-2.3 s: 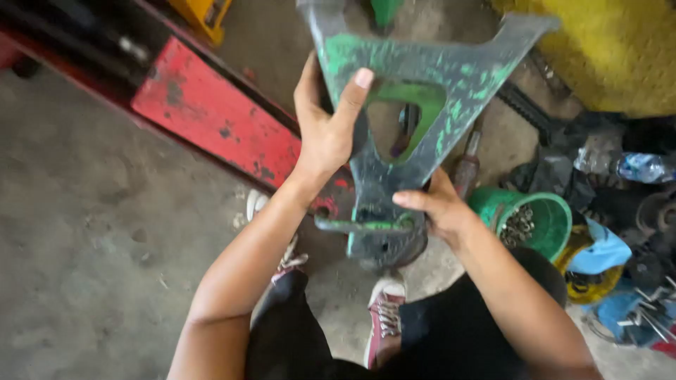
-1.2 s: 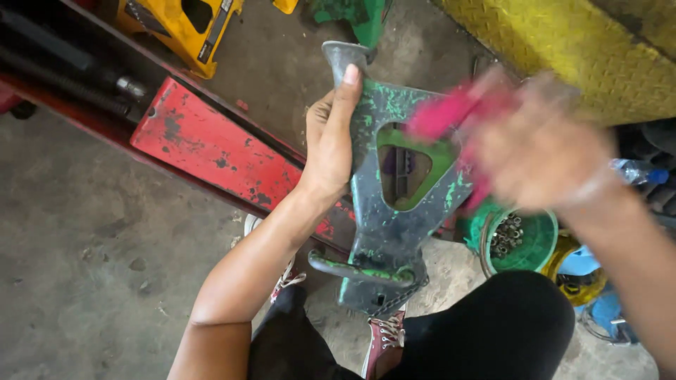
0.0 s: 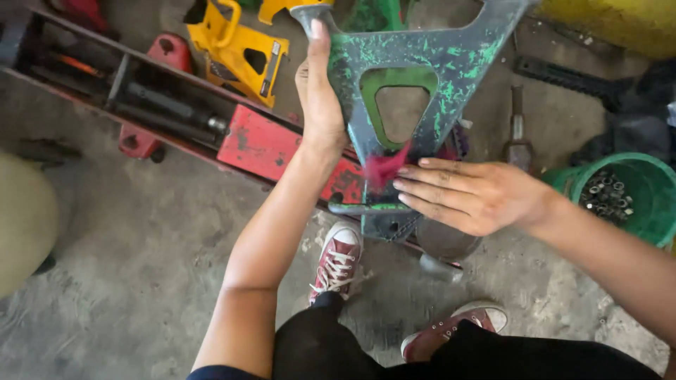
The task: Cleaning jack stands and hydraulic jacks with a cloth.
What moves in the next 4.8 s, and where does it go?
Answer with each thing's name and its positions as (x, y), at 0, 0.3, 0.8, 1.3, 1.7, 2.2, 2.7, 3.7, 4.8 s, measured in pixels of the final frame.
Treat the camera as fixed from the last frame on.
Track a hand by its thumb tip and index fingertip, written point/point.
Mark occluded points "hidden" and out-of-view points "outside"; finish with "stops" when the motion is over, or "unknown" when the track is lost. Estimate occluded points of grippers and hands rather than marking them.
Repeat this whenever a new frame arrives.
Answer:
worn green jack stand base: (401, 121) (408, 115) (401, 130) (432, 134) (449, 111) (402, 130) (401, 142) (418, 121) (390, 118)
red cloth: (384, 169) (344, 158) (512, 171) (486, 173) (465, 175) (440, 178) (418, 91) hidden (469, 62)
left hand: (316, 30)/(353, 45) (339, 40)/(360, 65) (327, 42)/(352, 66) (347, 53)/(358, 45) (321, 92)/(390, 74) (327, 89)/(412, 70) (341, 85)/(409, 62) (351, 89)/(405, 77) (337, 85)/(408, 68)
right hand: (428, 199)/(399, 185) (395, 168)/(362, 157) (544, 126)/(544, 108) (432, 178)/(421, 145) (445, 172)/(425, 140) (403, 185)/(405, 151) (414, 101)/(410, 53) (406, 196)/(366, 177) (497, 89)/(479, 51)

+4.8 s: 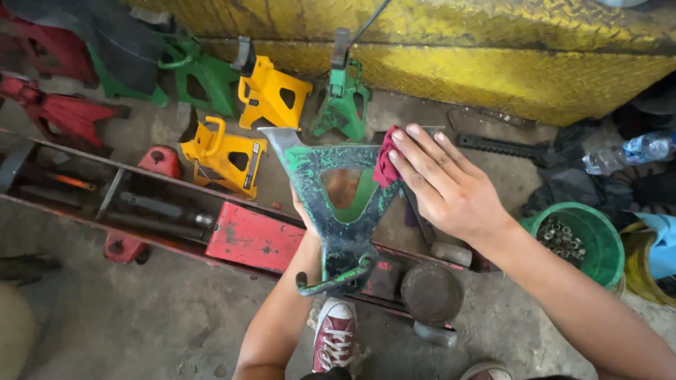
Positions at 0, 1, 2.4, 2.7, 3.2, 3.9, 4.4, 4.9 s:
worn green jack stand base: (343, 201) (370, 199) (402, 93) (410, 92) (437, 98) (393, 152) (353, 147) (352, 155)
red cloth: (388, 158) (421, 137) (412, 128) (425, 137) (472, 178) (430, 196) (394, 185) (383, 176)
left hand: (295, 179)/(351, 161) (390, 190)/(390, 150) (341, 78)/(390, 63) (352, 81)/(394, 76) (381, 97)/(420, 96) (345, 156)/(377, 154) (322, 166)/(355, 158) (330, 168)/(359, 166)
right hand: (414, 175)/(392, 151) (454, 144)/(439, 125) (425, 166)/(396, 136) (414, 181)/(393, 137) (458, 185)/(478, 164) (405, 193)/(400, 196) (366, 154)/(372, 174) (358, 150)/(368, 171)

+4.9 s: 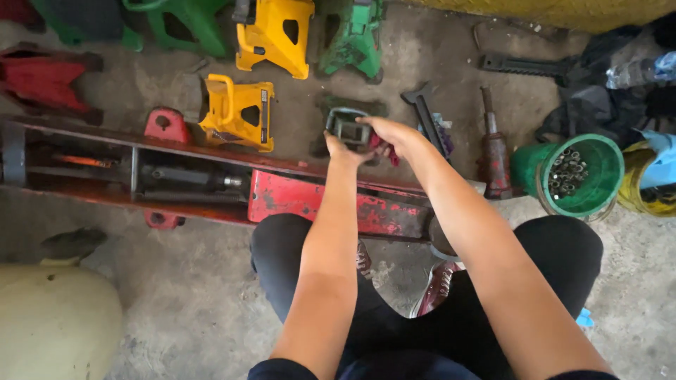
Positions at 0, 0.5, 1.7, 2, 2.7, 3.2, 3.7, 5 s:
red cloth: (384, 148) (443, 148) (456, 169) (511, 125) (455, 126) (449, 161) (437, 170) (449, 140)
dark toothed jack stand ratchet bar: (426, 117) (417, 128) (389, 114) (421, 140) (425, 153) (403, 122) (408, 123) (393, 144)
left hand: (326, 131)/(354, 123) (321, 137)/(349, 124) (394, 66)/(432, 74) (412, 83)/(476, 93) (429, 88)/(481, 95) (410, 70)/(457, 78) (427, 72)/(440, 83) (427, 70)/(466, 95)
right hand: (355, 123)/(368, 144) (424, 162)/(449, 158) (429, 189)/(441, 153) (501, 140)/(498, 123) (469, 167)/(458, 147) (457, 203)/(448, 180) (451, 196)/(446, 188) (453, 169)/(451, 153)

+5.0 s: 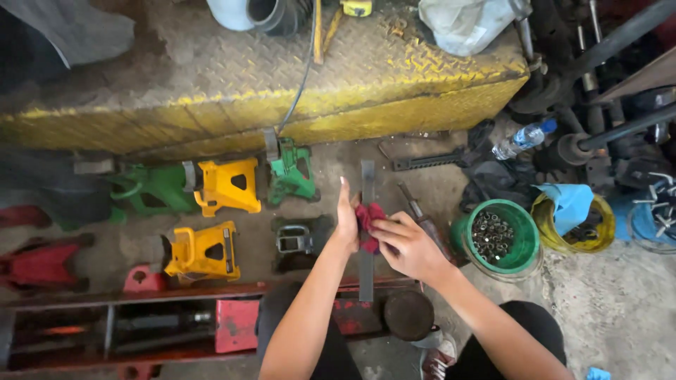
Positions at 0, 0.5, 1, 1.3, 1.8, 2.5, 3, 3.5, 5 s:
red cloth: (369, 224) (382, 203) (405, 223) (399, 240) (416, 213) (401, 265) (479, 216) (516, 222) (440, 220)
dark toothed jack stand ratchet bar: (367, 237) (371, 238) (392, 252) (393, 250) (399, 249) (417, 231) (421, 250) (460, 245) (445, 203)
left hand: (341, 181)/(380, 187) (359, 177)/(398, 198) (386, 192)/(417, 217) (385, 191)/(416, 224) (398, 191)/(429, 216) (402, 180)/(439, 205) (433, 216)/(442, 210) (454, 240)/(456, 225) (421, 209)/(438, 227)
right hand: (381, 244)/(372, 233) (401, 218)/(391, 209) (415, 243)/(407, 227) (404, 266)/(396, 250) (424, 243)/(421, 229) (410, 306)/(406, 294) (482, 252)/(489, 234) (508, 239)/(518, 216) (436, 253)/(444, 226)

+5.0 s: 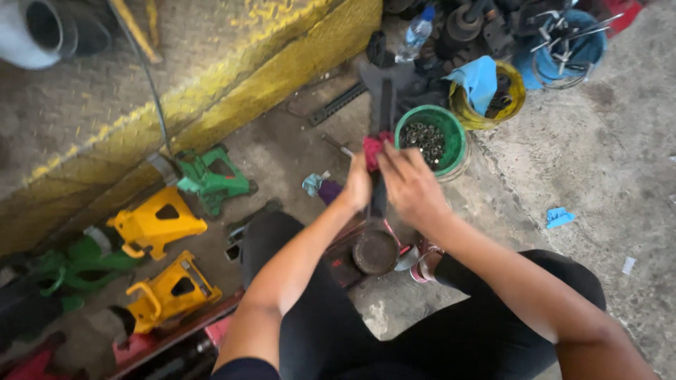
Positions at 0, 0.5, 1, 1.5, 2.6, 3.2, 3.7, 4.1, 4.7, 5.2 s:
red cloth: (376, 149) (366, 201) (409, 126) (445, 113) (385, 159) (395, 161) (412, 116) (441, 91) (310, 161) (155, 270)
dark toothed jack stand ratchet bar: (382, 129) (377, 120) (389, 179) (392, 131) (381, 134) (355, 129) (400, 175) (414, 143) (325, 196) (198, 286)
left hand: (363, 146)/(387, 154) (361, 132)/(379, 155) (396, 163)/(396, 153) (385, 151)/(386, 144) (367, 144)/(368, 134) (347, 134)/(357, 133) (388, 169)/(395, 162) (394, 167)/(393, 157) (352, 200)/(334, 187) (234, 274)/(209, 256)
right hand: (387, 182)/(382, 153) (376, 219)/(372, 200) (412, 154)/(410, 136) (441, 142)/(447, 125) (388, 182)/(388, 166) (400, 188)/(396, 176) (421, 142)/(415, 131) (434, 101)/(449, 80) (327, 185)/(324, 160) (187, 288)/(163, 272)

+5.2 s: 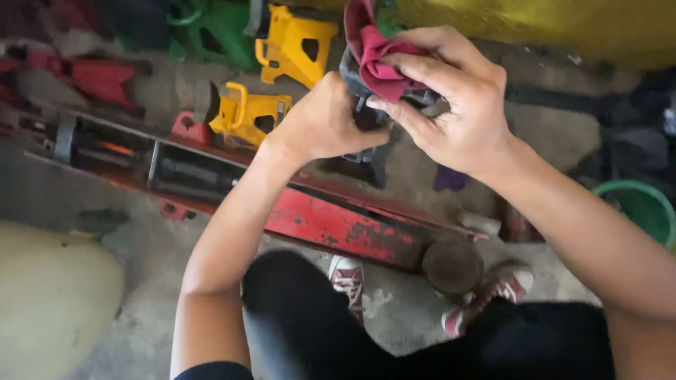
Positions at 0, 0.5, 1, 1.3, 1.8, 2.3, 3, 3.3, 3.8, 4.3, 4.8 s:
red cloth: (380, 58) (282, 77) (286, 102) (299, 93) (241, 102) (244, 101) (230, 69) (258, 50) (269, 38) (266, 57) (273, 65)
dark toothed jack stand ratchet bar: (370, 111) (311, 111) (332, 124) (310, 120) (301, 124) (303, 122) (320, 95) (313, 98) (308, 82) (299, 97) (296, 98)
left hand: (388, 132)/(386, 97) (340, 125)/(316, 69) (333, 139)/(318, 100) (333, 134)/(318, 104) (302, 134)/(290, 103) (304, 136)/(292, 96) (313, 148)/(333, 119) (295, 132)/(305, 66) (299, 105)/(314, 51) (288, 115)/(299, 75) (311, 113)/(305, 73)
right hand: (376, 102)/(390, 66) (303, 111)/(295, 82) (302, 131)/(295, 108) (307, 123)/(307, 101) (268, 136)/(249, 109) (264, 134)/(255, 106) (290, 142)/(265, 80) (273, 132)/(281, 81) (267, 105)/(293, 69) (255, 120)/(282, 87) (281, 128)/(288, 78)

